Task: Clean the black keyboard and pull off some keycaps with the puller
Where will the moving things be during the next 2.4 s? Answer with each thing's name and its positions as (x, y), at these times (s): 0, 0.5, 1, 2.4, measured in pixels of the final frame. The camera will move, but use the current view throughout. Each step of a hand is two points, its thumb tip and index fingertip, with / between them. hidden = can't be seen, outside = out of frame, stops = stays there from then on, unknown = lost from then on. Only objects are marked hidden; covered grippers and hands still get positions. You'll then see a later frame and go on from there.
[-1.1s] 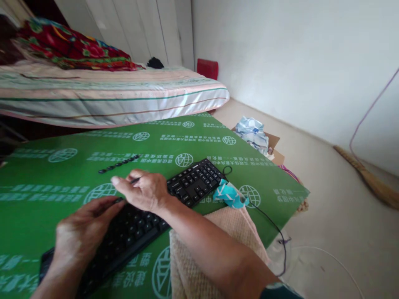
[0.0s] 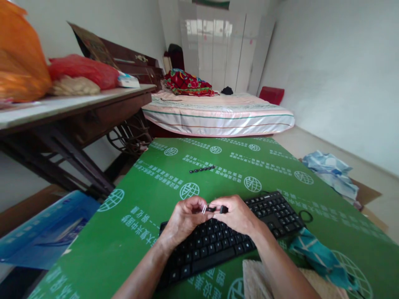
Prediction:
black keycap puller: (216, 209) (222, 171) (220, 164) (219, 165)
black keycap: (205, 208) (216, 174) (214, 167) (214, 167)
left hand: (215, 215)/(207, 213) (191, 197)/(189, 200) (179, 196)/(178, 200) (180, 196)/(179, 201)
right hand: (212, 215)/(207, 214) (218, 178)/(215, 176) (217, 169)/(215, 168) (218, 171)/(215, 166)

